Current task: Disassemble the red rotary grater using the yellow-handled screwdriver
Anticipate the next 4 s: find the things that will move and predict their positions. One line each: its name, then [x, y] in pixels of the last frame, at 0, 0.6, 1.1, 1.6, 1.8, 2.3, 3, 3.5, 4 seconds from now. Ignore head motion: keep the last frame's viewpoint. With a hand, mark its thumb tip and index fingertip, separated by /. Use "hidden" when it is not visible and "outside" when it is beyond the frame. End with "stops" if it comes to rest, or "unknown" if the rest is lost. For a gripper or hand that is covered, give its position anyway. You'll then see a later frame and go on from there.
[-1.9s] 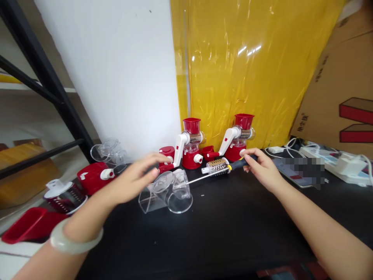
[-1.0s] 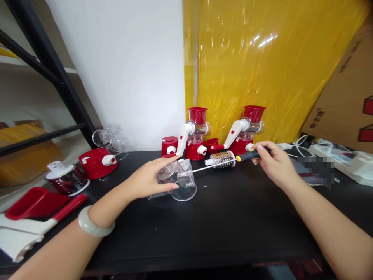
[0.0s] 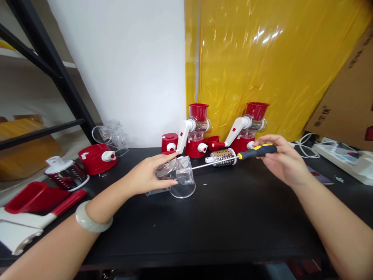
right hand: [264, 150]/[262, 141] [267, 148]/[261, 141] [265, 152]/[265, 142] [264, 148]/[263, 145] [268, 153]/[267, 142] [262, 153]/[265, 144] [258, 148]/[255, 148] [266, 146]/[257, 143] [260, 154]/[265, 137]

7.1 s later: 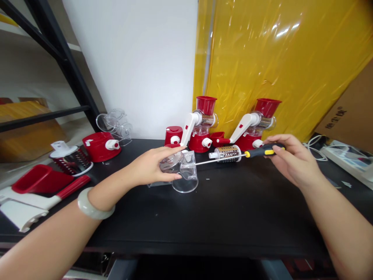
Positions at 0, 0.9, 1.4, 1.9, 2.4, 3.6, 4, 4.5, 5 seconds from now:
clear plastic grater housing: [177, 169] [177, 169] [177, 166] [176, 159] [175, 157] [174, 155] stops
left hand: [179, 177]/[185, 148] [179, 177]/[185, 148] [178, 178]/[184, 148] [178, 172]/[181, 145] [179, 169]/[181, 143] [178, 166]/[173, 130] [176, 165]/[170, 130] [177, 164]/[172, 129] [176, 165]/[174, 133]
right hand: [270, 147]/[271, 141] [282, 140]/[261, 148] [285, 144]/[272, 142] [273, 146]/[272, 139] [275, 139]/[262, 143] [268, 145]/[262, 141] [260, 153]/[259, 146] [261, 148]/[257, 146] [259, 150]/[254, 147]

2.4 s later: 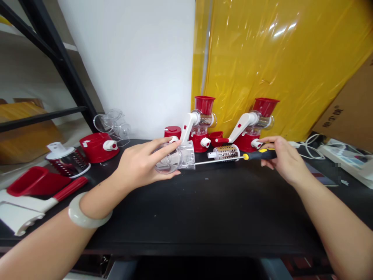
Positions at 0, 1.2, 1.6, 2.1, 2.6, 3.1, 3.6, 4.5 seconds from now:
clear plastic grater housing: [174, 157] [172, 155] [171, 154] [171, 154] [171, 154] [171, 154] [169, 151] [155, 90]
yellow and black screwdriver: [245, 156] [243, 154] [242, 154] [242, 155] [242, 155] [241, 157] [237, 157] [215, 147]
left hand: [177, 170]/[179, 143] [176, 167]/[170, 130] [175, 165]/[168, 130] [175, 164]/[170, 129] [174, 166]/[172, 134] [173, 166]/[173, 136] [170, 161]/[172, 135] [138, 98]/[172, 84]
right hand: [272, 138]/[260, 142] [266, 144]/[260, 140] [258, 152]/[257, 146] [260, 147]/[255, 146] [257, 150]/[252, 147] [254, 155]/[250, 151] [250, 159]/[245, 150] [215, 152]/[217, 152]

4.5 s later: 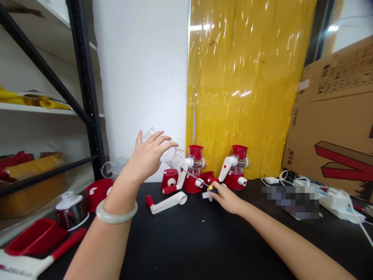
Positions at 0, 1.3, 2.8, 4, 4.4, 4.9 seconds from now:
clear plastic grater housing: [167, 151] [188, 140] [164, 157] [166, 158] [166, 157] [165, 153]
yellow and black screwdriver: [210, 187] [210, 156] [207, 204] [206, 206] [204, 205] [203, 207]
left hand: [155, 156]/[177, 147] [189, 155]/[181, 139] [167, 166]/[160, 159] [170, 169]/[162, 159] [170, 169]/[160, 159] [169, 167]/[159, 154]
right hand: [210, 193]/[212, 192] [195, 158]/[199, 154] [203, 205]/[206, 212] [202, 206]/[204, 214] [205, 203]/[201, 212] [198, 209]/[201, 210]

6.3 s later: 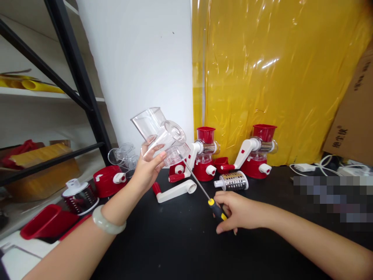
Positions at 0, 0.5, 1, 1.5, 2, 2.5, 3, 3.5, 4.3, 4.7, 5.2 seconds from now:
right hand: [218, 237]/[219, 216] [216, 238]/[215, 217] [221, 249]/[220, 222] [220, 246]/[218, 222] [219, 233]/[214, 219] [219, 236]/[210, 219] [215, 228]/[212, 211] [212, 230]/[214, 213] [216, 230]/[211, 217] [215, 233]/[209, 213] [213, 239]/[212, 218]

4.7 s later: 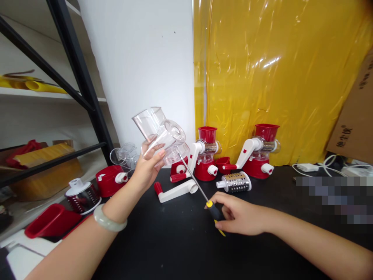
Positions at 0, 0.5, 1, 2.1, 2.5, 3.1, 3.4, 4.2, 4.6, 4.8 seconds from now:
clear plastic grater housing: [161, 136] [161, 136] [161, 136] [182, 122] stops
left hand: [165, 151]/[156, 138] [165, 151]/[156, 139] [165, 151]/[156, 138] [181, 139]/[170, 122] stops
right hand: [218, 233]/[211, 213] [216, 239]/[214, 218] [213, 237]/[216, 216] [205, 214]/[209, 209] [205, 215]/[207, 209] [205, 218]/[207, 203] [206, 212]/[207, 203] [209, 212]/[205, 203] [208, 216]/[207, 205] [207, 224]/[211, 204]

